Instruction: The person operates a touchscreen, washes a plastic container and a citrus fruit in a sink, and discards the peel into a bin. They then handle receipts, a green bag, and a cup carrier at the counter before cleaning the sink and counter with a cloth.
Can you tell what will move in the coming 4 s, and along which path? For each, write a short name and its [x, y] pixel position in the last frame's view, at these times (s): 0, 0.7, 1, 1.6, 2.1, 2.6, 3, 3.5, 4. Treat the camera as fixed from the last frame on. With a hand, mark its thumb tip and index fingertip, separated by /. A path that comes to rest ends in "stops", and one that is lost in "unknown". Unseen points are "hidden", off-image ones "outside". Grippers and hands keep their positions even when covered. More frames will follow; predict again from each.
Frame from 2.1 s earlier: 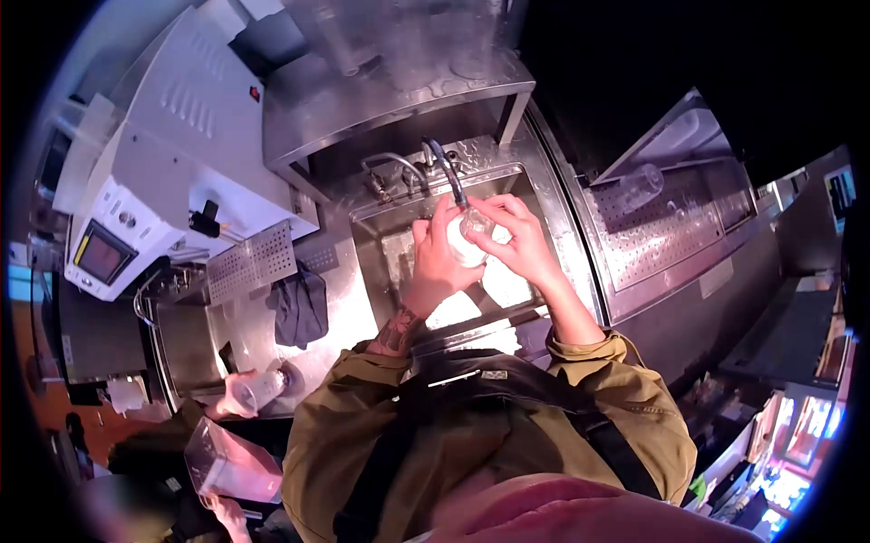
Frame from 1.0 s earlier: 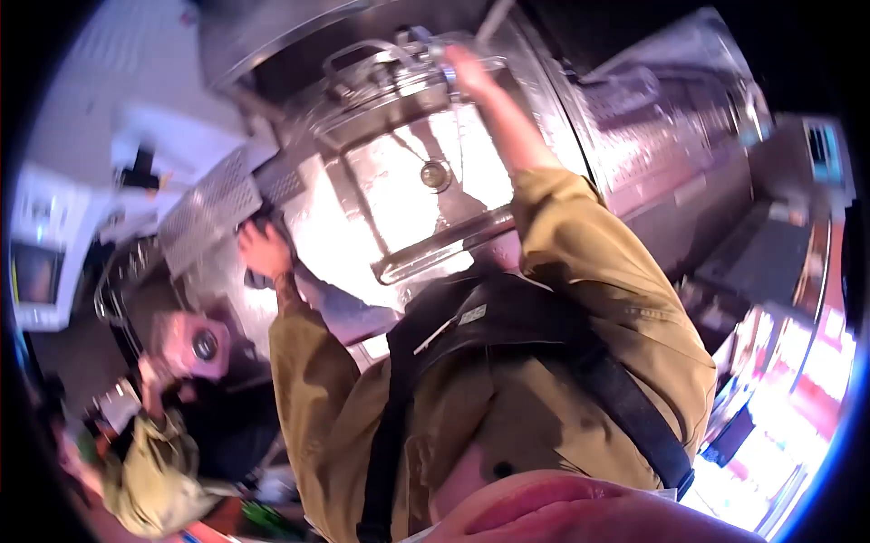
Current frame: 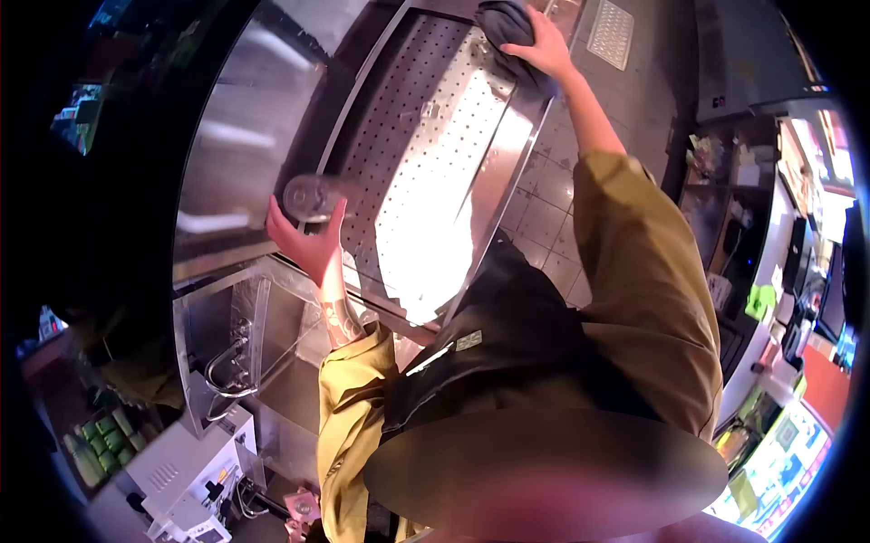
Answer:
dark gray cleaning cloth: [507, 33] [377, 112] [438, 87] [380, 194] [514, 52] [370, 319] [335, 282] [303, 342] [321, 331]
clear plastic measuring cup: [311, 200] [299, 248] [295, 251] [290, 199] [340, 126] [383, 75] [411, 47] stops
left hand: [339, 204]/[275, 199] [320, 232]/[251, 238] [318, 234]/[244, 245] [320, 178]/[235, 185] [414, 53]/[379, 24] [359, 328]/[336, 327] [342, 431]/[326, 431] [363, 427]/[351, 422] [363, 403]/[358, 399]
right hand: [506, 44]/[525, 11] [360, 164]/[356, 148] [462, 69]/[443, 79] [371, 219]/[361, 201] [509, 65]/[519, 45] [374, 317]/[363, 307] [360, 237]/[364, 205] [330, 313]/[309, 314] [360, 307]/[337, 298]

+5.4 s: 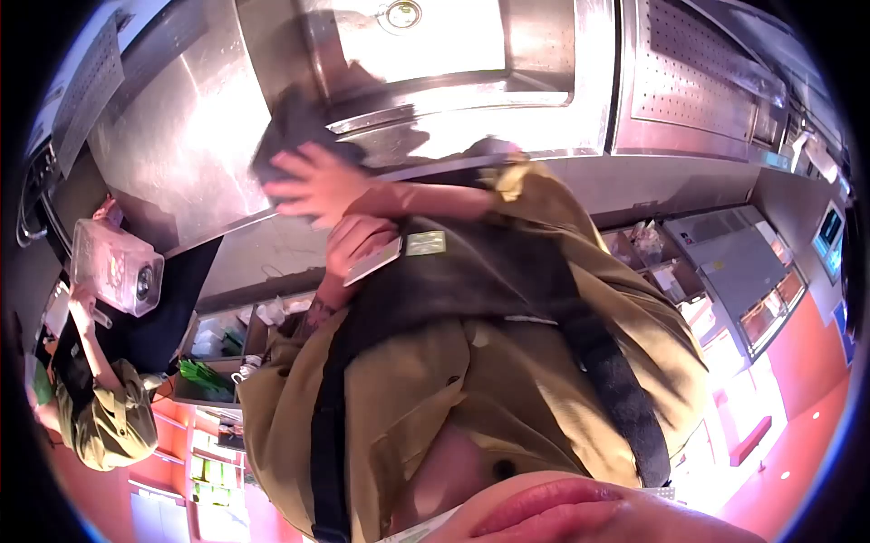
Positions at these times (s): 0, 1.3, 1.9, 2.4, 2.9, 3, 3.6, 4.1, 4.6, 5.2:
dark gray cleaning cloth: [296, 147] outside outside outside outside outside [434, 16] outside [407, 6] [406, 36]
left hand: [393, 243]/[391, 231] outside outside outside outside outside [455, 1]/[436, 2] outside outside [400, 50]/[391, 32]
right hand: [322, 217]/[295, 205] outside outside outside outside outside outside outside [393, 34]/[381, 39] [401, 60]/[407, 48]

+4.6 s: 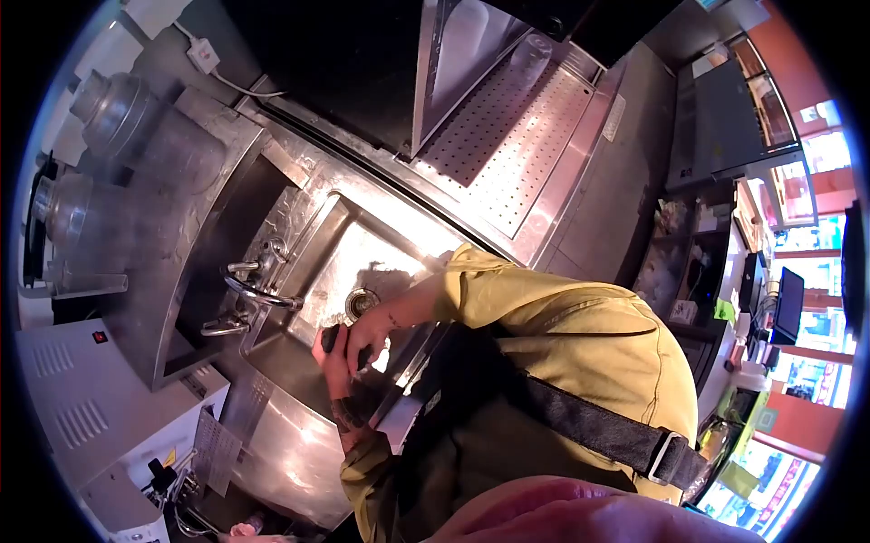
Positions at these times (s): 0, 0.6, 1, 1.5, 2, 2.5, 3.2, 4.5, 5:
dark gray cleaning cloth: [347, 343] [367, 347] [446, 332] [674, 311] [678, 481] [646, 510] outside [614, 536] outside
white paper receipts: hidden hidden hidden hidden outside outside outside [657, 512] hidden
left hand: [343, 326]/[341, 331] [373, 353]/[359, 347] [418, 318]/[415, 307] [657, 280]/[650, 275] [702, 445]/[699, 446] [647, 488]/[647, 486] outside [657, 503]/[664, 509] outside
right hand: [356, 363]/[354, 367] [375, 367]/[373, 355] [456, 329]/[455, 327] [699, 332]/[685, 334] [663, 507]/[659, 509] [654, 493]/[652, 506] outside [625, 529]/[623, 529] outside

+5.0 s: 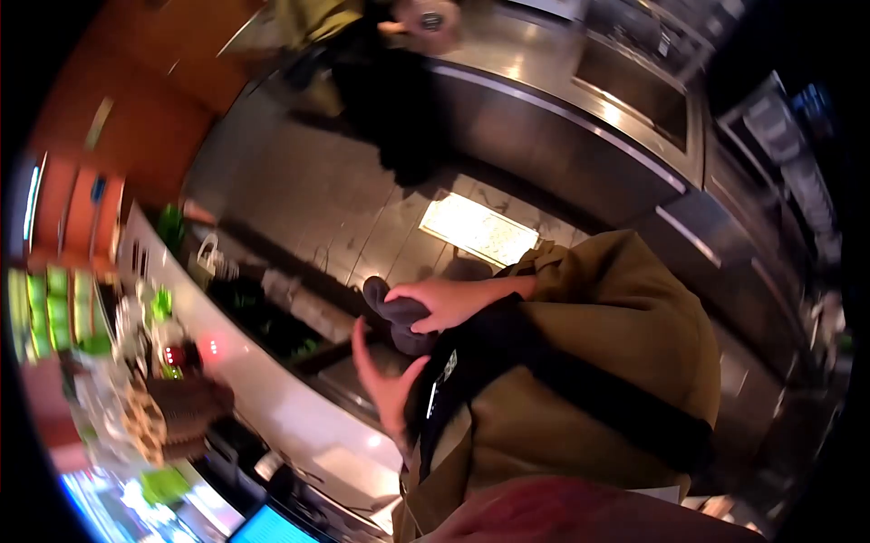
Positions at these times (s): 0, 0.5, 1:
dark gray cleaning cloth: [402, 315] [642, 164] [525, 67]
left hand: [420, 356]/[369, 333] [632, 154]/[625, 151] [539, 78]/[527, 63]
right hand: [416, 325]/[391, 298] [669, 167]/[673, 168] [645, 146]/[645, 140]

